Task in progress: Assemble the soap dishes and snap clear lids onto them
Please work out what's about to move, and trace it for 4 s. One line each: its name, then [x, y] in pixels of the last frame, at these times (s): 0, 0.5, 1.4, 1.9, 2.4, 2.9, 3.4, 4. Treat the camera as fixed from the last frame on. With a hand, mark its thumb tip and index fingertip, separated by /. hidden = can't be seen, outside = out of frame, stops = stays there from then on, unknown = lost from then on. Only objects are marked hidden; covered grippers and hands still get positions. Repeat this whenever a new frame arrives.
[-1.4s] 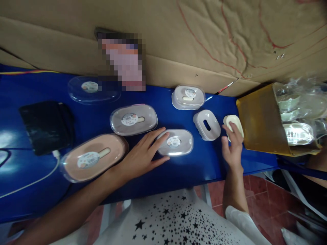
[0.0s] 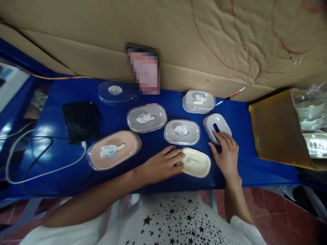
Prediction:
grey slotted soap dish tray: [217, 128] [196, 155] [192, 155] [189, 159] stops
clear lid with sticker: [118, 92] [118, 92] [118, 92] [118, 92] [118, 92] [118, 92] [119, 92] [141, 123]
left hand: [180, 170]/[180, 166] [179, 163]/[188, 149] [176, 163]/[184, 153] [175, 174]/[180, 159] [176, 170]/[182, 157] [180, 173]/[184, 156] [116, 106]/[112, 89] [144, 144]/[129, 115]
right hand: [211, 143]/[214, 133] [203, 171]/[195, 163] [206, 145]/[200, 135] [197, 138]/[195, 126] [197, 138]/[196, 124] [197, 137]/[196, 124] [203, 137]/[202, 123] [205, 145]/[209, 126]

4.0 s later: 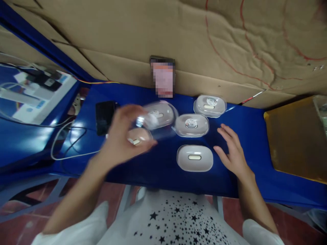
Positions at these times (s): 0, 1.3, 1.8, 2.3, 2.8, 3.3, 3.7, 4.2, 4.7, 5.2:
peach slotted soap dish tray: [139, 139] [139, 139] [139, 139] [139, 139] [139, 139] [159, 151] [173, 158] stops
grey slotted soap dish tray: [192, 126] [192, 126] [192, 126] [192, 126] [192, 126] [201, 135] [217, 140] [215, 145] stops
grey slotted soap dish tray: [195, 158] [197, 160] [203, 158] [223, 139] [244, 125] [255, 132] stops
clear lid with sticker: [156, 121] [197, 158] [204, 157] [225, 138] [245, 124] [257, 130] stops
clear lid with sticker: [138, 138] [138, 138] [138, 138] [138, 138] [138, 138] [159, 151] [185, 138] [181, 138] stops
clear lid with sticker: [159, 114] [159, 114] [159, 114] [159, 114] [159, 114] [159, 114] [159, 114] [157, 115] [136, 108] [139, 109]
clear lid with sticker: [192, 124] [192, 124] [192, 124] [192, 124] [192, 124] [201, 133] [217, 136] stops
clear lid with sticker: [211, 103] [211, 103] [211, 103] [211, 103] [211, 103] [211, 103] [211, 103] [211, 103] [233, 109] [235, 108]
left hand: [156, 140]/[147, 113] [191, 175]/[196, 152] [191, 170]/[201, 154] [188, 161]/[197, 152] [167, 149]/[173, 139] [161, 161]/[163, 143] [187, 148]/[191, 136] [159, 124]/[157, 107] [141, 116]/[134, 103] [159, 128]/[163, 121]
right hand: [213, 148]/[218, 129] [203, 172]/[206, 158] [208, 170]/[213, 156] [225, 147]/[229, 130] [241, 134]/[256, 119] [206, 146]/[205, 134] [220, 147]/[222, 133] [214, 114]/[214, 99] [232, 112]/[233, 104] [201, 119]/[199, 110]

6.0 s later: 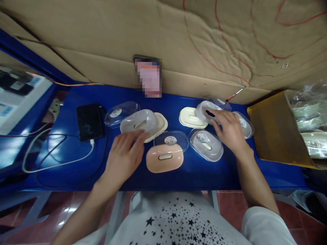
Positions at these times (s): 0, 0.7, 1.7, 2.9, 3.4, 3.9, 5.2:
peach slotted soap dish tray: [165, 158] [170, 159] [181, 144] [184, 142] [187, 143] [196, 159] [177, 170]
grey slotted soap dish tray: [206, 146] [206, 143] [186, 127] stops
grey slotted soap dish tray: [208, 112] [205, 104] stops
grey slotted soap dish tray: [244, 125] [244, 125] [244, 125] [242, 116] [244, 114] stops
cream soap dish base: hidden hidden [180, 170] [187, 164] [183, 167] [175, 175] hidden
left hand: [142, 144]/[150, 136] [171, 174]/[177, 168] [175, 165]/[187, 163] [189, 180]/[197, 176] [166, 155]/[170, 150] [165, 188]/[165, 174] [172, 147]/[173, 134]
right hand: [212, 122]/[209, 113] [205, 156]/[203, 143] [222, 132]/[221, 120] [242, 129]/[241, 120] [195, 162]/[182, 157] [208, 175]/[196, 167] [182, 184]/[176, 177]

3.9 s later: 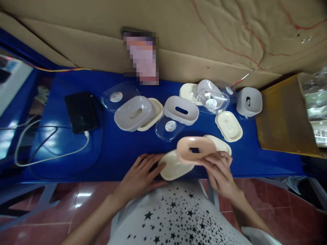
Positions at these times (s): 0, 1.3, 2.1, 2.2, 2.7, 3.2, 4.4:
peach slotted soap dish tray: [196, 150] [177, 161] [180, 155] [180, 153] [183, 153] [175, 154] [169, 132]
clear lid with sticker: [170, 127] [173, 131] [169, 148] [176, 154] [183, 153] [175, 155] [169, 132]
cream soap dish base: [220, 146] [220, 146] [220, 146] [220, 146] [220, 146] [220, 146] [192, 161]
left hand: [166, 178]/[165, 165] [172, 138]/[173, 125] [162, 162]/[167, 146] [167, 166]/[175, 154] [174, 165]/[186, 151] [171, 169]/[178, 150] [177, 170]/[185, 164]
right hand: [209, 165]/[197, 158] [183, 174]/[176, 168] [186, 168]/[191, 156] [187, 165]/[192, 155] [190, 166]/[190, 150] [188, 164]/[181, 158] [210, 116]/[218, 95]

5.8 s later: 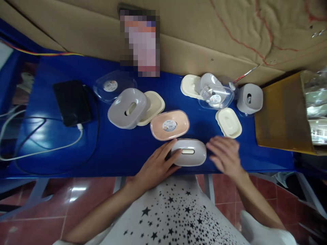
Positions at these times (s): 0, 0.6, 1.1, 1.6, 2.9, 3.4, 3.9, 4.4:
large grey slotted soap dish tray: [128, 108] [128, 108] [128, 108] [128, 108] [120, 115] [155, 134] [168, 142] [173, 141]
grey slotted soap dish tray: [189, 152] [191, 152] [193, 152] [205, 132] [213, 118] stops
clear lid with sticker: [217, 97] [214, 126] [193, 151] [206, 130] [215, 115] stops
cream soap dish base: [153, 107] [153, 107] [153, 107] [153, 107] [150, 130] [174, 145] hidden hidden
left hand: [178, 164]/[182, 151] [183, 163]/[183, 143] [186, 162]/[183, 137] [145, 137]/[138, 119] [123, 137]/[115, 126] [154, 155]/[154, 146] [167, 161]/[169, 152] [173, 159]/[176, 150]
right hand: [208, 154]/[207, 144] [208, 141]/[220, 114] [193, 164]/[190, 146] [202, 141]/[212, 123] [159, 148]/[151, 137] [170, 162]/[170, 155] [186, 165]/[178, 154] [187, 147]/[178, 136]

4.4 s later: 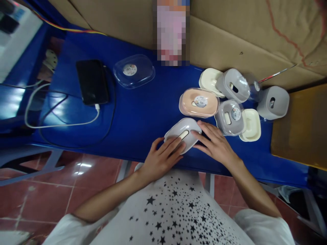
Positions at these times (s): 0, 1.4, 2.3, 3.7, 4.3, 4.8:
large grey slotted soap dish tray: [183, 135] [178, 132] [167, 119] [157, 107] stops
grey slotted soap dish tray: [235, 85] [235, 85] [235, 85] [239, 102] [192, 152] [190, 153]
clear lid with sticker: [133, 71] [179, 131] [166, 119] [156, 106] stops
cream soap dish base: [250, 125] [250, 125] [250, 125] [195, 150] hidden hidden
left hand: [181, 153]/[186, 145] [170, 144]/[177, 135] [160, 132]/[170, 121] [180, 155]/[191, 145] [174, 159]/[184, 141] [175, 160]/[186, 146]
right hand: [195, 144]/[189, 131] [189, 146]/[191, 132] [219, 139]/[229, 126] [235, 114]/[234, 110] [191, 165]/[187, 161] [235, 127]/[241, 109]

